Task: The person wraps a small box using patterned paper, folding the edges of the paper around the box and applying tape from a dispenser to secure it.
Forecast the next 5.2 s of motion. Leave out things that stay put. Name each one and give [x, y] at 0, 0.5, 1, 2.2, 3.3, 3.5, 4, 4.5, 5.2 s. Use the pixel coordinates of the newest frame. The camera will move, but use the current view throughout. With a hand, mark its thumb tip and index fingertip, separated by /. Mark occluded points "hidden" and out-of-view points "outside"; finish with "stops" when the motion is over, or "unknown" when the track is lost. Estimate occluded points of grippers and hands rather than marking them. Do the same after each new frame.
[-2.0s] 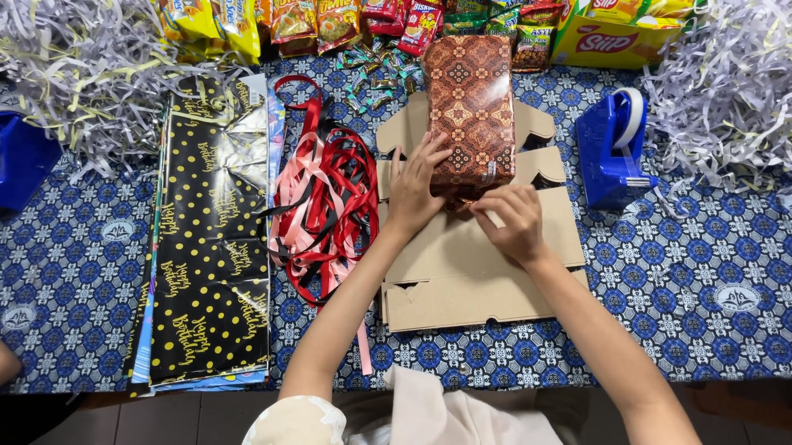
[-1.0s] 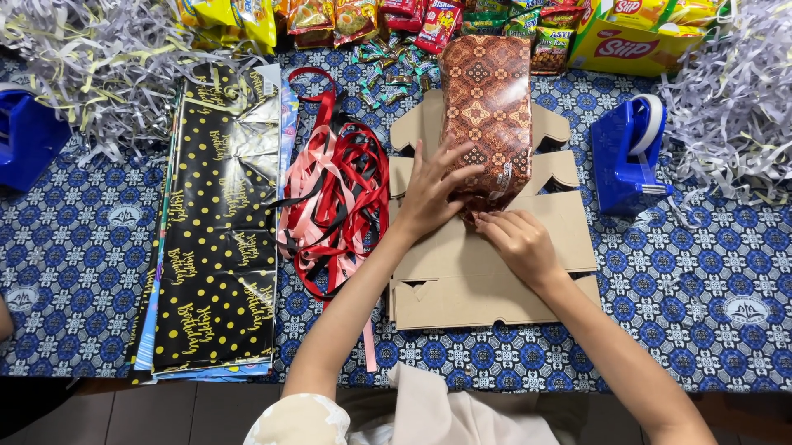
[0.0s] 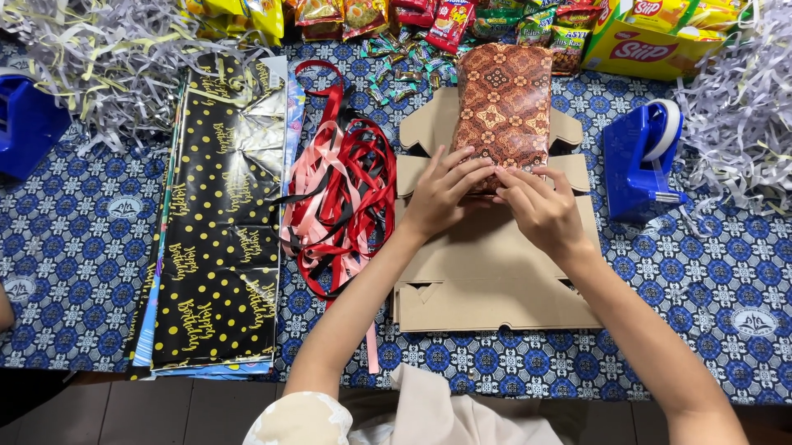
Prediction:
left hand: [493, 206]/[494, 169] [491, 206]/[475, 163] [486, 199]/[471, 174] [488, 195]/[484, 183] [488, 202]/[499, 182] [492, 204]/[496, 181] [484, 212]/[501, 195] [474, 209]/[500, 191] [476, 213]/[501, 191]
right hand: [492, 192]/[504, 193] [492, 188]/[506, 189] [484, 204]/[495, 163] [496, 190]/[498, 184] [508, 183]/[532, 128] [505, 184]/[528, 131] [506, 180]/[529, 131] [504, 181]/[525, 129] [504, 181]/[520, 144]

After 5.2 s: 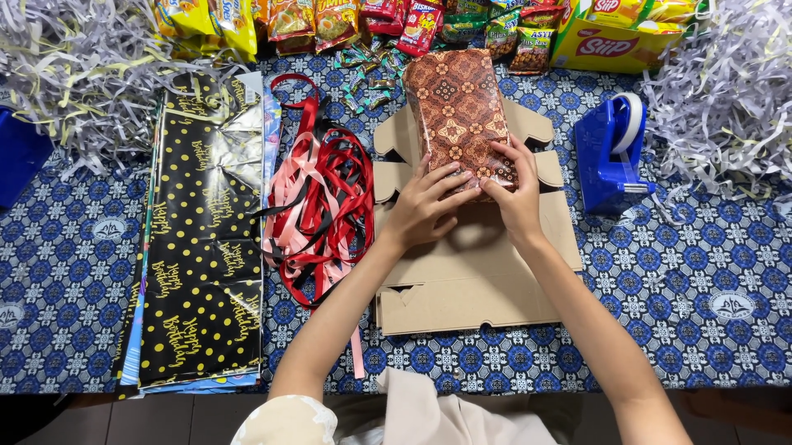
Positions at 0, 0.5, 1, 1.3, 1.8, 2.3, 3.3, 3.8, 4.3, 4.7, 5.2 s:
piece of clear tape: hidden hidden hidden [634, 171] [643, 187] [631, 201] [572, 205] [506, 160] [501, 162] [495, 182] [487, 186]
right hand: [482, 181]/[495, 144] [695, 155]/[657, 154] [661, 167]/[638, 177] [644, 173]/[644, 180] [652, 186]/[652, 190] [636, 204]/[637, 207] [568, 211]/[576, 198] [516, 154]/[521, 150] [504, 167]/[502, 139] [496, 184]/[495, 177] [486, 195]/[485, 181]

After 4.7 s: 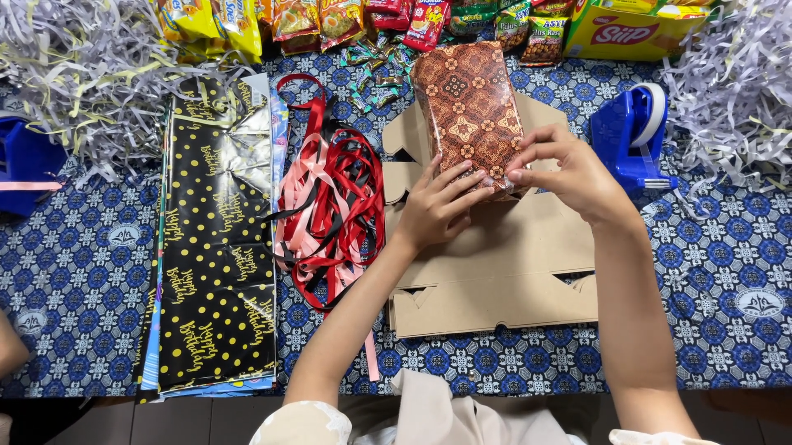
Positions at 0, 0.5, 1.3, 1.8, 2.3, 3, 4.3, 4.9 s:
piece of clear tape: [507, 177] [499, 181] [496, 185] [492, 184] [491, 178] [498, 174] [489, 177] hidden
left hand: [467, 210]/[492, 189] [469, 209]/[492, 190] [467, 209]/[489, 192] [468, 209]/[491, 190] [468, 210]/[491, 190] [480, 199]/[490, 192] stops
right hand: [508, 178]/[507, 171] [498, 191]/[496, 176] [494, 196]/[493, 187] [495, 193]/[495, 185] [496, 190]/[489, 162] [504, 174]/[496, 157] [494, 178]/[499, 167] [494, 165]/[509, 154]

